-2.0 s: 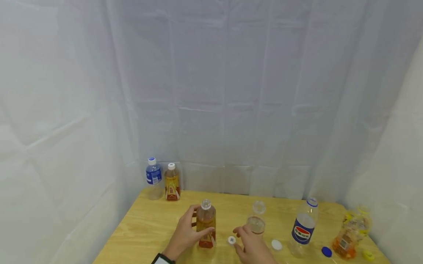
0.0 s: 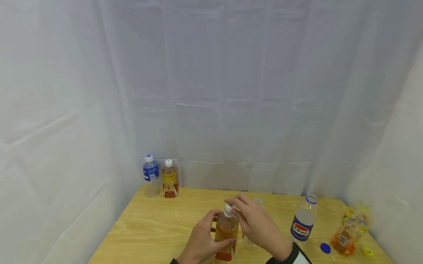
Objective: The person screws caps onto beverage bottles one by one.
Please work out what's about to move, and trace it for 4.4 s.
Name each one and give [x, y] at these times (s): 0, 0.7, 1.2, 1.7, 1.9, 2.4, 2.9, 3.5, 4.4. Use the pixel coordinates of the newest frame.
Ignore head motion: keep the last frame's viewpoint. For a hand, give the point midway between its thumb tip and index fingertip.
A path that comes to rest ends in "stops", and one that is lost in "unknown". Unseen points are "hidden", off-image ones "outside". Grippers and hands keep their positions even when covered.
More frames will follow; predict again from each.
small white cap with printed top: [229, 208] [232, 213] [231, 215] stops
left hand: [225, 221] [225, 225] [224, 226] [223, 226] [224, 227] stops
right hand: [222, 205] [222, 212] [221, 212] [219, 210] [220, 213] [219, 212] [221, 214] [216, 212] [218, 216]

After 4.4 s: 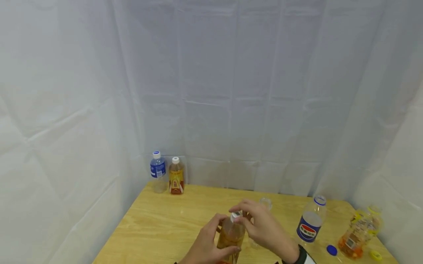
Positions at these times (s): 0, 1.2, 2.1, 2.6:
amber tea bottle with yellow and red label: [231, 241] [229, 236] [223, 227] hidden
small white cap with printed top: [236, 216] [239, 215] [228, 206] hidden
left hand: [230, 228] [230, 229] [220, 214] unknown

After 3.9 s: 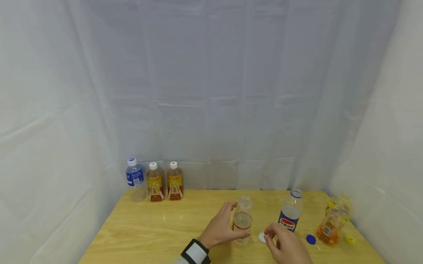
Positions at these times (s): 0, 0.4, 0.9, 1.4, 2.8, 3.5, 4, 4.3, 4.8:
clear bottle with cream and red label: [242, 221] [231, 223] [193, 225] [186, 229] [200, 238] [200, 240] stops
wide plain white cap: [262, 238] [262, 238] [260, 237] [256, 237] [202, 210] [203, 212] stops
left hand: [237, 212] [231, 216] [194, 218] [187, 220] [200, 227] [201, 231] [201, 235] [201, 235] [204, 234]
right hand: [257, 234] [257, 236] [251, 235] [245, 234] [190, 208] stops

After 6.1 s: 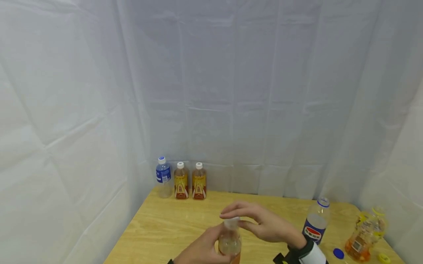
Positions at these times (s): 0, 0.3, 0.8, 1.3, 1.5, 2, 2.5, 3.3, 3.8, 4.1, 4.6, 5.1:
wide plain white cap: [232, 220] [234, 220] [236, 214] [236, 220] [236, 221] [238, 220] [237, 221] [238, 222] [239, 217] stops
left hand: [231, 235] [231, 236] [232, 236] [232, 241] [233, 242] [234, 240] [234, 245] [234, 244] [234, 239] stops
right hand: [223, 216] [225, 217] [222, 212] [226, 216] [227, 215] [225, 215] [224, 214] [226, 215] [226, 213] [227, 212] [228, 212] [230, 208]

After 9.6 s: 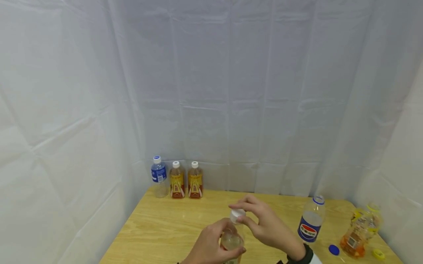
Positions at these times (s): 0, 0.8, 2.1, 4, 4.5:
clear bottle with cream and red label: [232, 240] [220, 200] [215, 181] stops
wide plain white cap: [238, 213] [220, 181] [215, 163] stops
clear Pepsi bottle with blue label: [309, 225] [309, 225] [309, 225] [214, 222] [212, 228]
blue bottle cap: [334, 249] [334, 249] [334, 249] [304, 240] [239, 197]
left hand: [234, 236] [220, 195] [236, 186] [212, 210] [211, 214]
right hand: [226, 210] [244, 204] [310, 238] [286, 234] [229, 195]

